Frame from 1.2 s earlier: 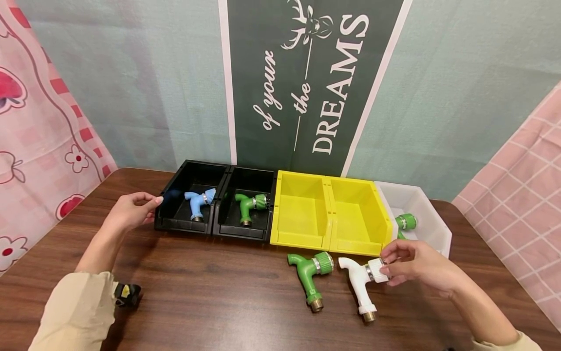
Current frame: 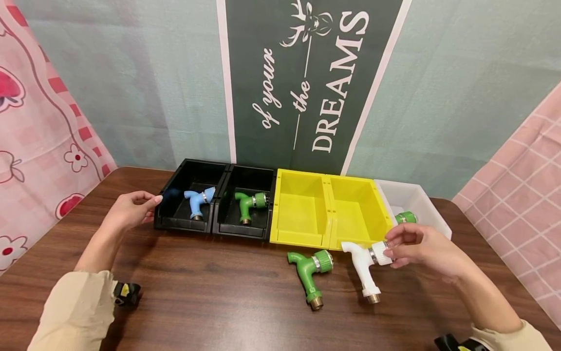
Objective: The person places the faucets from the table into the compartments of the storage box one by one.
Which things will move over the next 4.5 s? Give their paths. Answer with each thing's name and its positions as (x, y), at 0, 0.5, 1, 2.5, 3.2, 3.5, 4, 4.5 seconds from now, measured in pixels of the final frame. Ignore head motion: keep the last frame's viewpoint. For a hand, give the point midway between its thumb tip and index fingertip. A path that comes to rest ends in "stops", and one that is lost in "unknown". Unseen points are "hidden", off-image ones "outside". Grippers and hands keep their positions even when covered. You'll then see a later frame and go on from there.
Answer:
white plastic faucet: (362, 260) (365, 247) (364, 235) (356, 216) (353, 210) (350, 206) (347, 206) (344, 209)
right hand: (396, 249) (399, 237) (397, 225) (386, 203) (381, 197) (379, 193) (374, 194) (367, 197)

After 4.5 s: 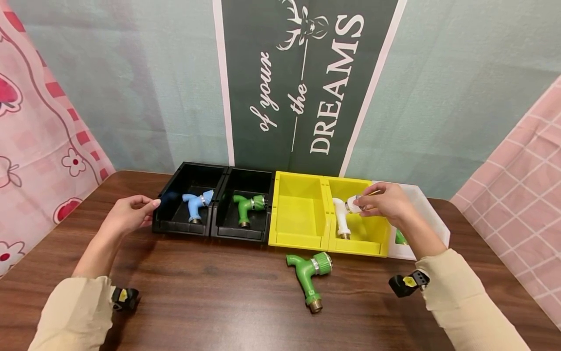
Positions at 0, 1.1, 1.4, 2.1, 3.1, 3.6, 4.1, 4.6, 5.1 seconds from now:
right hand: (365, 198) (362, 203) (364, 203) (367, 202) (369, 203) (366, 207) (363, 212) (359, 220) (353, 228)

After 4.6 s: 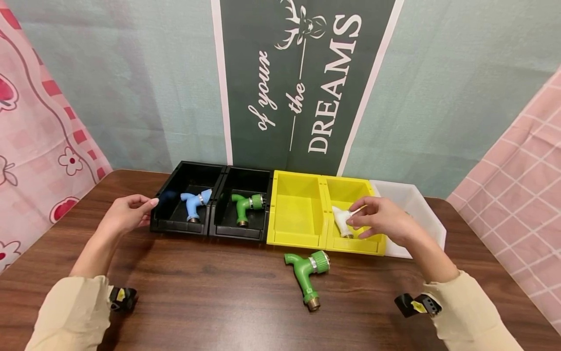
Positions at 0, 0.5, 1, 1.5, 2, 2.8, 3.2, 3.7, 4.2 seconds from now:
right hand: (357, 219) (351, 227) (346, 237) (342, 244) (337, 253) (328, 259) (329, 262) (328, 265) (329, 267)

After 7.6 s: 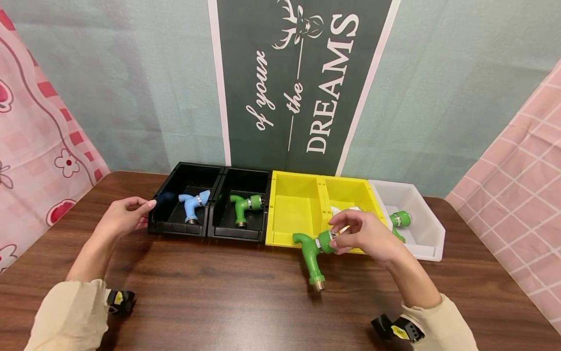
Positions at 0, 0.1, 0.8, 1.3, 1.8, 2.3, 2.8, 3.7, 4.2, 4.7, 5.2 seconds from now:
long green plastic faucet: (310, 251) (311, 248) (304, 233) (299, 221) (296, 211) (295, 204) (293, 203) (288, 199) (286, 204) stops
right hand: (336, 236) (336, 235) (332, 220) (326, 209) (322, 197) (319, 191) (316, 189) (310, 187) (304, 194) stops

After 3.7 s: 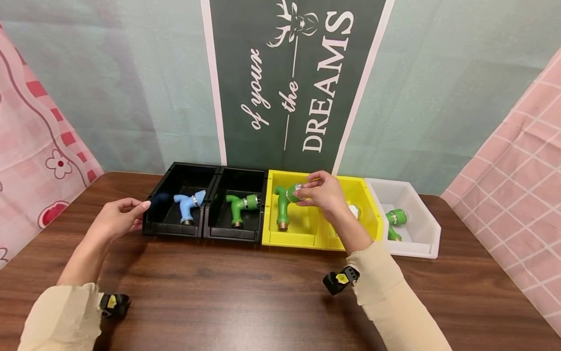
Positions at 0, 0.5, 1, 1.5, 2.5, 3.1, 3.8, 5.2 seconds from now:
long green plastic faucet: (284, 199) (282, 203) (283, 204) (284, 205) (285, 206) (286, 212) stops
right hand: (306, 187) (301, 193) (299, 195) (299, 196) (303, 195) (304, 195) (305, 200) (309, 210)

